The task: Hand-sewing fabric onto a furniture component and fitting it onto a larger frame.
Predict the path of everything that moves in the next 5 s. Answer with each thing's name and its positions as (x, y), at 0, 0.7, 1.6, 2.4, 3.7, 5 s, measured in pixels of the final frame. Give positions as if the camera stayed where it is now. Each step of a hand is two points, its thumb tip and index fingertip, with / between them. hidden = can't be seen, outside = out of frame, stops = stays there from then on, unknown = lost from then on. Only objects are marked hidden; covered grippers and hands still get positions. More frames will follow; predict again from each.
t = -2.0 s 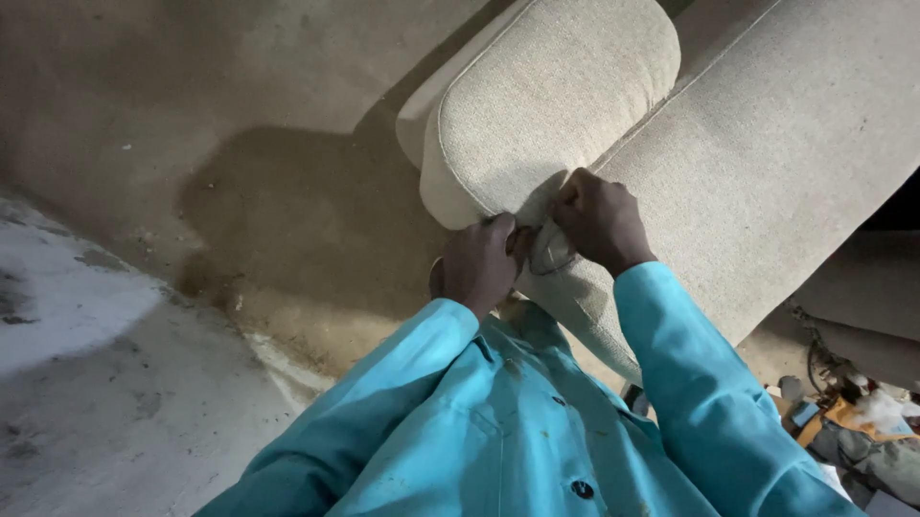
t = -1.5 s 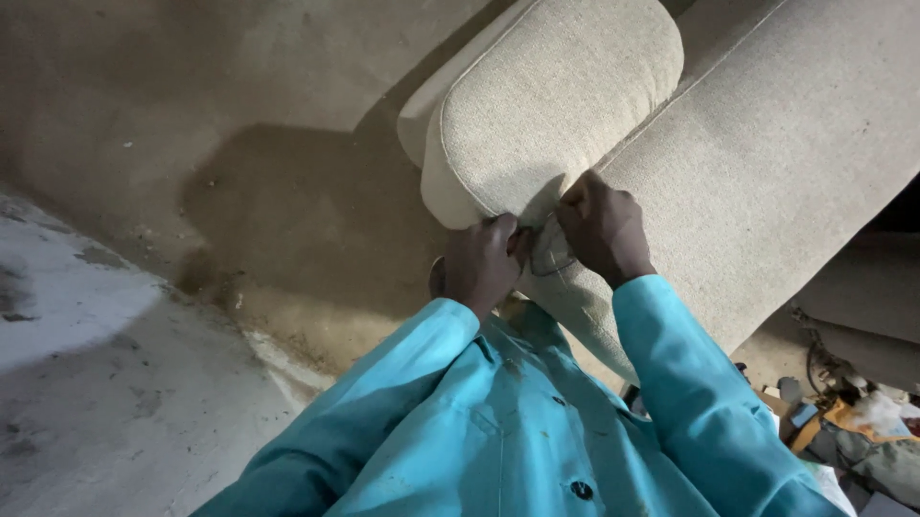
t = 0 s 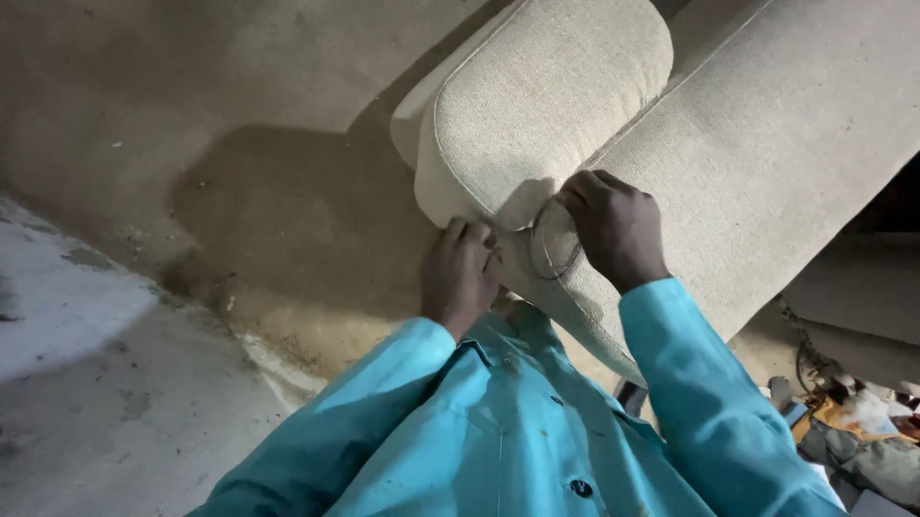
curved needle with purple thread: (543, 218) (563, 236) (581, 259) (546, 238) (549, 376) (463, 485)
left hand: (492, 252)/(490, 250) (513, 248)/(511, 237) (503, 282)/(509, 273) (489, 224)/(509, 211) (456, 303)/(463, 284) (516, 225)/(527, 228)
right hand: (563, 196)/(565, 194) (584, 256)/(593, 230) (541, 316)/(547, 306) (508, 230)/(507, 230) (546, 393)/(536, 377) (465, 493)/(464, 487)

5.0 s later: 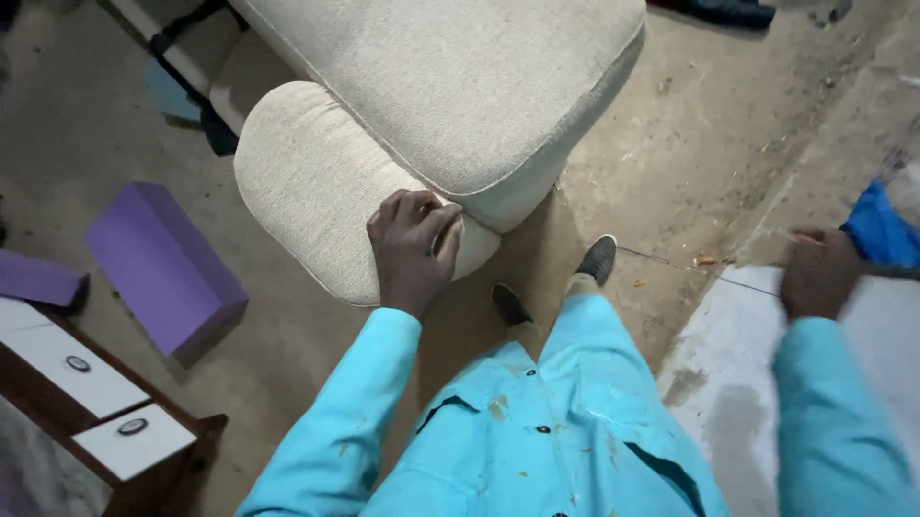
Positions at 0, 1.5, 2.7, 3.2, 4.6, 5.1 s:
curved needle with purple thread: (788, 238) (470, 235) (458, 220) (456, 217) (469, 222) (479, 189)
left hand: (458, 222)/(459, 212) (439, 240)/(440, 229) (437, 239)/(430, 225) (438, 238)/(434, 223) (469, 214)/(465, 211) (495, 168)/(498, 189)
right hand: (801, 234)/(794, 233) (470, 230)/(467, 241) (459, 226)/(457, 239) (455, 217)/(459, 232) (460, 228)/(461, 217) (498, 216)/(504, 207)

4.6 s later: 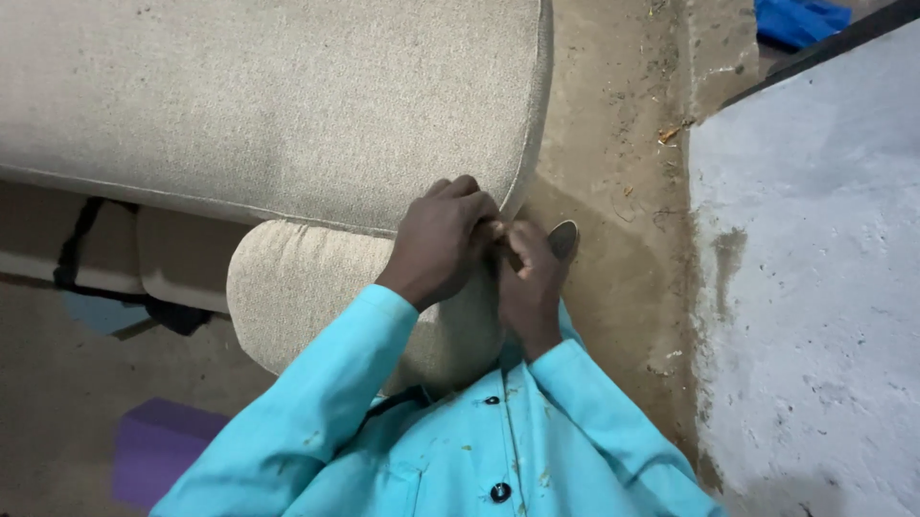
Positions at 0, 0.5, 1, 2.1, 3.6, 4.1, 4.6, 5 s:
curved needle with purple thread: (499, 234) (519, 196) hidden hidden (466, 273) (483, 258) (523, 284) (536, 293)
left hand: (496, 226)/(489, 227) (532, 162)/(538, 182) (444, 221)/(427, 258) (530, 285)/(525, 267) (394, 257)/(332, 219) (511, 318)/(483, 251) (472, 293)/(444, 251) (317, 236)/(302, 212)
right hand: (494, 246)/(488, 235) (555, 208)/(551, 195) unknown

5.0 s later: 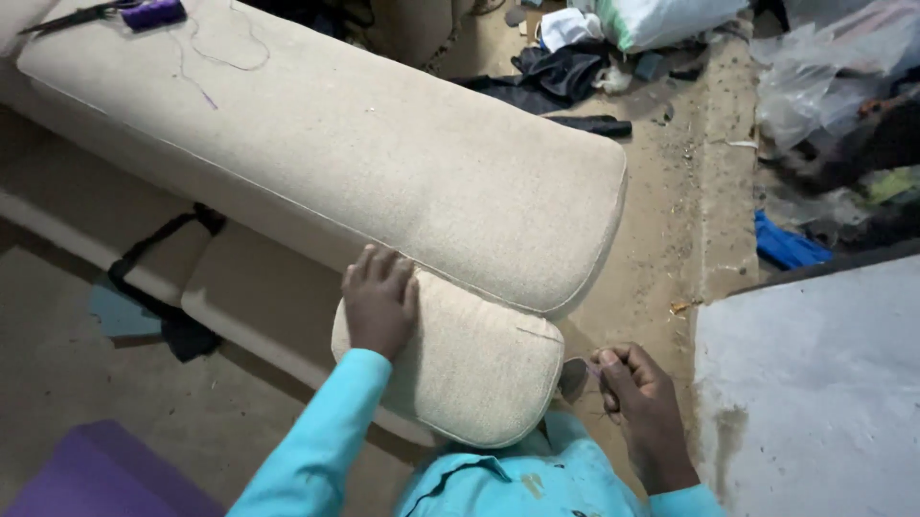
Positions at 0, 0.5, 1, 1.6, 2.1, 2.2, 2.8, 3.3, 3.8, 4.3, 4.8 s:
curved needle with purple thread: (592, 365) (544, 348) (553, 402) (553, 325) (532, 314) (531, 314) (527, 312) (541, 315) (579, 320) (641, 317) (801, 379)
left hand: (416, 284)/(411, 264) (545, 338)/(530, 361) (545, 336)/(548, 337) (527, 334)/(518, 338) (521, 301)/(516, 301) (518, 299)/(512, 299) (519, 308)/(513, 307) (521, 310)/(513, 314) (514, 306)/(507, 310) (509, 303)/(507, 302) (495, 303)/(501, 301)
right hand: (604, 354)/(591, 364) (540, 379)/(535, 384) (574, 429)/(553, 426) (569, 323)/(569, 317) (542, 317)/(555, 315) (544, 316)/(558, 316) (535, 311)/(535, 304) (552, 292)/(556, 300) (599, 296)/(591, 289) (654, 310)/(645, 306) (819, 378)/(822, 375)

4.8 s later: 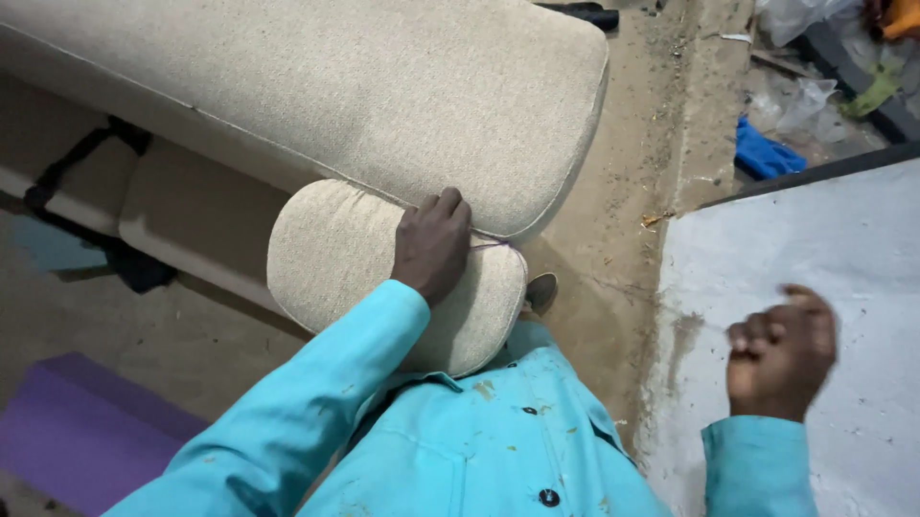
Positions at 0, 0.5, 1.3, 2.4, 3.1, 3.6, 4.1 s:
curved needle with purple thread: (769, 302) (824, 327) (860, 368) (524, 243) (521, 250) (520, 250) (536, 249)
left hand: (452, 228)/(459, 226) (451, 225)/(459, 224) (466, 226)/(466, 222) (463, 221)/(459, 219) (483, 234)/(497, 237) stops
right hand: (788, 300)/(791, 297) (915, 337)/(898, 363) (889, 363)/(887, 361) (525, 240)/(531, 242) (524, 254)/(521, 259) (525, 255)/(522, 262) (556, 253)/(552, 268)

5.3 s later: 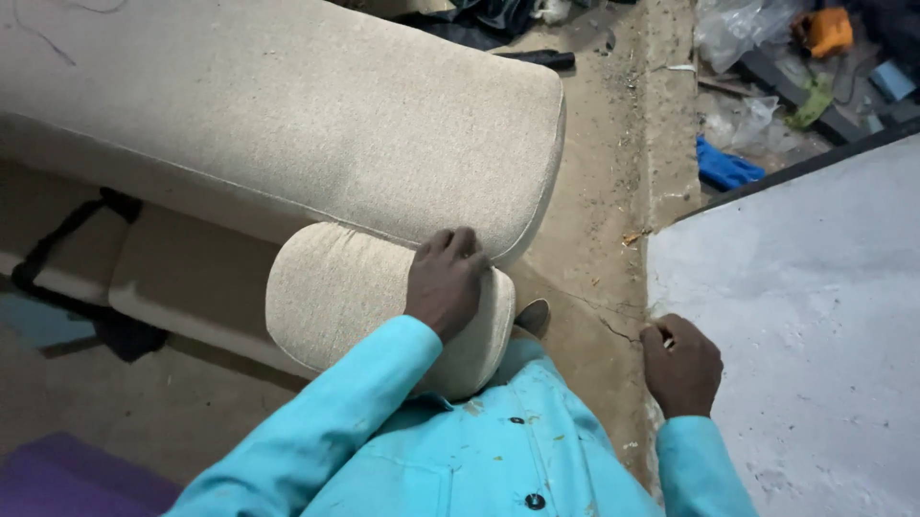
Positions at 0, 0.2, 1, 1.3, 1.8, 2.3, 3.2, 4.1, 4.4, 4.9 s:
curved needle with purple thread: (647, 326) (645, 343) (529, 253) (505, 260) (491, 261) (485, 255) (552, 273) (710, 383) (696, 385) (694, 395)
left hand: (478, 268)/(481, 267) (460, 285)/(460, 274) (488, 267)/(482, 269) (495, 254)/(491, 252) (473, 233)/(470, 237) (473, 251)/(466, 259) (448, 240)/(440, 243) (447, 243)/(435, 247) (436, 245)/(430, 245) (458, 266)/(499, 259)
right hand: (650, 333)/(651, 342) (650, 349)/(653, 369) (540, 259)/(540, 251) (499, 264)/(509, 265) (497, 260)/(501, 255) (492, 247)/(488, 231) (577, 243)/(570, 251) (720, 378)/(713, 385) (706, 381)/(701, 387) (699, 390)/(691, 399)

